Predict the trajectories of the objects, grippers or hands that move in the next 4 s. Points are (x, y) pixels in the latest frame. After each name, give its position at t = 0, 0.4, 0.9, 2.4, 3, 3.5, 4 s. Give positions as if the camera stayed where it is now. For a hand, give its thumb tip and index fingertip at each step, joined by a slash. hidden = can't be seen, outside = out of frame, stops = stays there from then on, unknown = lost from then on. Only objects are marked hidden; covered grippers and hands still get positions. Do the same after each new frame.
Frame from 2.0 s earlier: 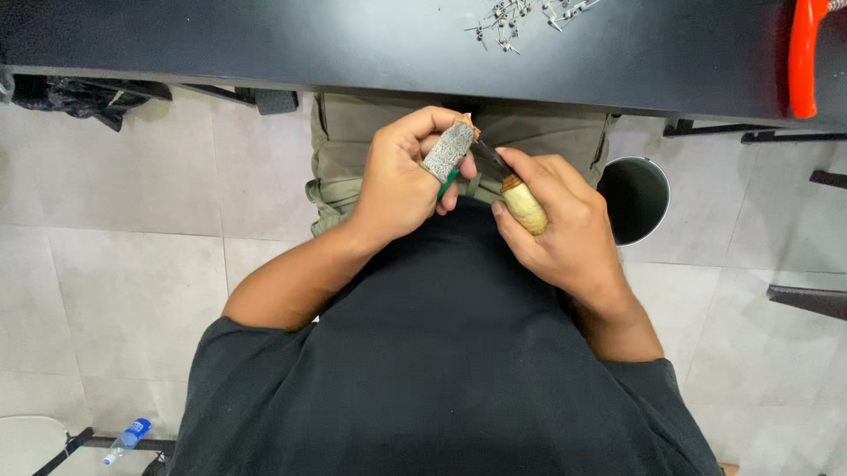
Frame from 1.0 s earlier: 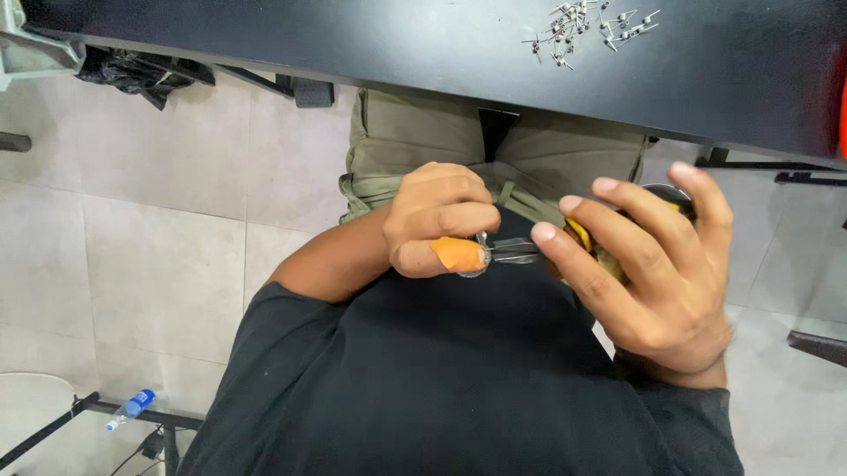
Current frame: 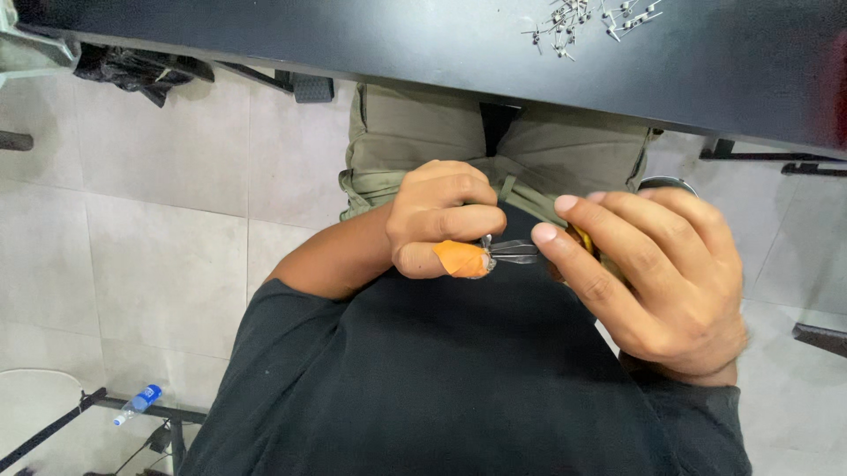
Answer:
pliers with cream padded handle: (580, 241) (546, 253) (547, 254) (679, 195) outside outside (700, 123)
green-handled rod tool: hidden hidden hidden hidden outside (451, 120) hidden
left hand: (482, 254)/(471, 251) (478, 255)/(466, 255) (473, 244)/(488, 225) (455, 224)/(450, 221) outside (498, 118)/(508, 70) (555, 153)/(606, 144)
right hand: (554, 242)/(543, 229) (558, 252)/(554, 228) (559, 259)/(555, 231) (643, 150)/(668, 124) (667, 14)/outside outside (617, 139)/(664, 104)

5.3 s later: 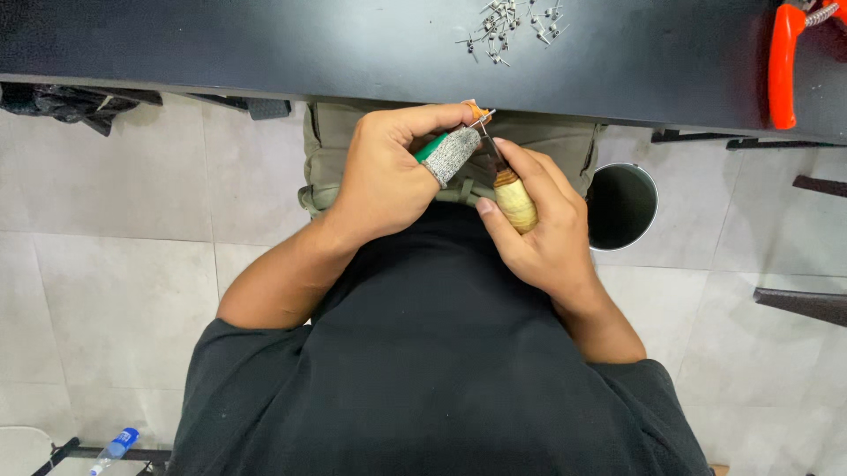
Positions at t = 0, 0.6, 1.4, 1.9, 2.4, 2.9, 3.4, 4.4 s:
pliers with cream padded handle: (508, 184) (508, 188) (507, 185) (510, 184) (509, 187) (502, 187) (543, 222) (505, 255)
green-handled rod tool: (430, 148) (427, 145) (424, 142) (429, 147) (426, 162) (419, 167) hidden hidden
small metal torsion spring: (483, 126) (478, 124) (478, 126) (478, 121) (469, 134) hidden hidden (456, 262)
left hand: (474, 139)/(482, 115) (454, 127)/(475, 116) (459, 141)/(478, 109) (439, 150)/(464, 110) (455, 162)/(453, 117) (459, 146)/(454, 131) (442, 247)/(448, 234) (439, 254)/(426, 261)
right hand: (482, 196)/(496, 142) (486, 201)/(495, 147) (488, 204)/(497, 148) (488, 205)/(495, 151) (493, 200)/(497, 148) (500, 192)/(495, 149) (521, 215)/(513, 206) (515, 244)/(505, 228)

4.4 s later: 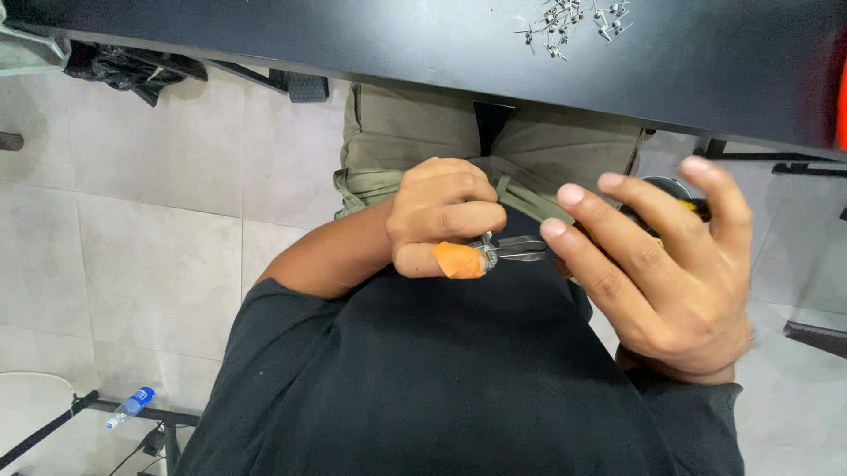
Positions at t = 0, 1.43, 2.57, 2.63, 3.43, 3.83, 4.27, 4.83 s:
pliers with cream padded handle: (548, 250) outside (564, 177) (560, 178) (557, 173) stops
green-handled rod tool: hidden (385, 11) (479, 133) (479, 135) (469, 137) (464, 138) (469, 139) (475, 140)
left hand: (481, 242)/(467, 247) outside (526, 128)/(542, 101) (528, 130)/(541, 100) (511, 108)/(536, 90) (501, 125)/(530, 101) (520, 123)/(540, 102) (512, 129)/(532, 102)
right hand: (559, 240)/(551, 222) outside (530, 188)/(563, 129) (528, 189)/(558, 130) (533, 184)/(551, 131) (526, 188)/(543, 136) stops

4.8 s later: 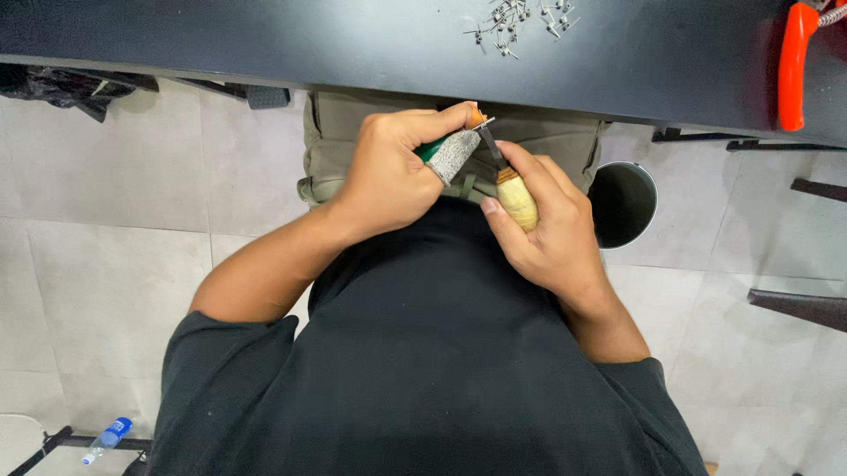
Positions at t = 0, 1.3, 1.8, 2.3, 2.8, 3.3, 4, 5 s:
pliers with cream padded handle: (510, 180) (506, 192) (561, 226) (554, 245) (740, 99) (584, 12) (636, 128) (511, 180)
green-handled rod tool: (429, 149) (426, 168) hidden hidden hidden outside hidden (431, 142)
small metal torsion spring: (483, 126) hidden hidden (473, 264) hidden hidden hidden hidden
left hand: (464, 136)/(481, 110) (456, 137)/(464, 124) (457, 250)/(463, 233) (447, 265)/(452, 263) (402, 130)/(389, 119) outside (489, 157)/(535, 149) (477, 138)/(491, 118)
right hand: (487, 196)/(497, 142) (502, 189)/(501, 146) (538, 221)/(532, 217) (530, 240)/(515, 240) (645, 97)/(750, 30) (582, 10)/(588, 2) (552, 154)/(590, 111) (484, 191)/(503, 138)

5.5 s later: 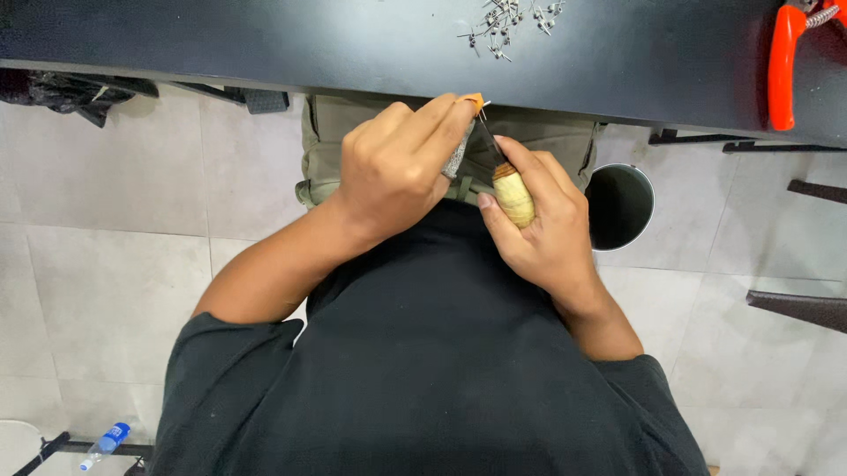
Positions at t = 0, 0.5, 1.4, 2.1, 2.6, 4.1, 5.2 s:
pliers with cream padded handle: (506, 177) (503, 182) (501, 179) (502, 183) (499, 188) outside outside
green-handled rod tool: (421, 144) (415, 144) (425, 139) (423, 137) (421, 135) (222, 14) (383, 131)
left hand: (439, 122)/(475, 99) (454, 126)/(476, 111) (460, 140)/(481, 119) (453, 139)/(475, 115) (458, 135)/(480, 119) outside/(225, 16) (394, 138)/(433, 90)
right hand: (483, 190)/(495, 140) (482, 192)/(494, 143) (479, 198)/(491, 145) (480, 200)/(495, 151) (478, 208)/(490, 155) (562, 9)/outside (593, 15)/outside

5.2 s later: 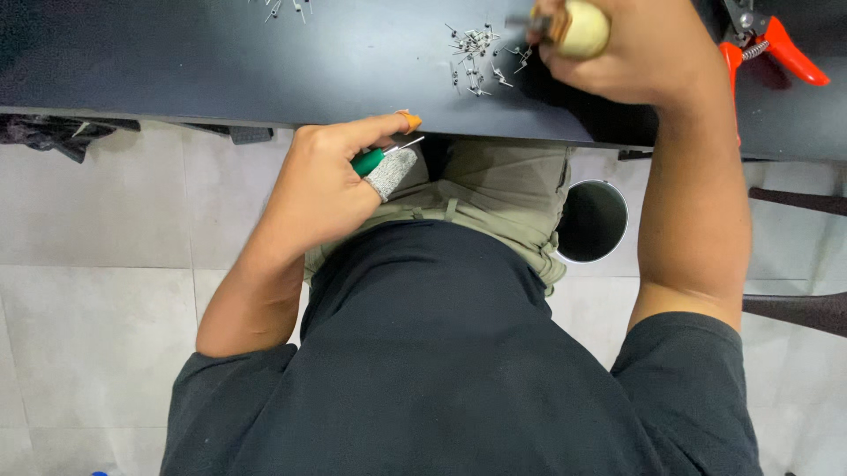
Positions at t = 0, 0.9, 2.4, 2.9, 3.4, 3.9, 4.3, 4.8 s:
pliers with cream padded handle: (561, 26) (626, 75) (479, 200) (479, 197) (480, 202) (480, 197) (487, 200) (481, 207)
green-handled rod tool: (369, 161) hidden hidden hidden hidden (406, 171) (417, 171) (407, 187)
small metal torsion spring: hidden hidden (454, 143) (451, 143) (453, 150) (453, 149) (454, 150) (439, 161)
left hand: (380, 167)/(414, 122) (461, 166)/(478, 152) (425, 149)/(449, 135) (390, 159)/(440, 134) (449, 160)/(459, 140) (435, 159)/(453, 138) (423, 158)/(442, 146) (439, 176)/(428, 142)
right hand: (553, 52)/(551, 32) (559, 68)/(620, 46) (460, 213)/(468, 165) (463, 208)/(470, 162) (465, 213)/(471, 168) (459, 213)/(466, 162) (466, 217)/(469, 165) (466, 221)/(467, 174)

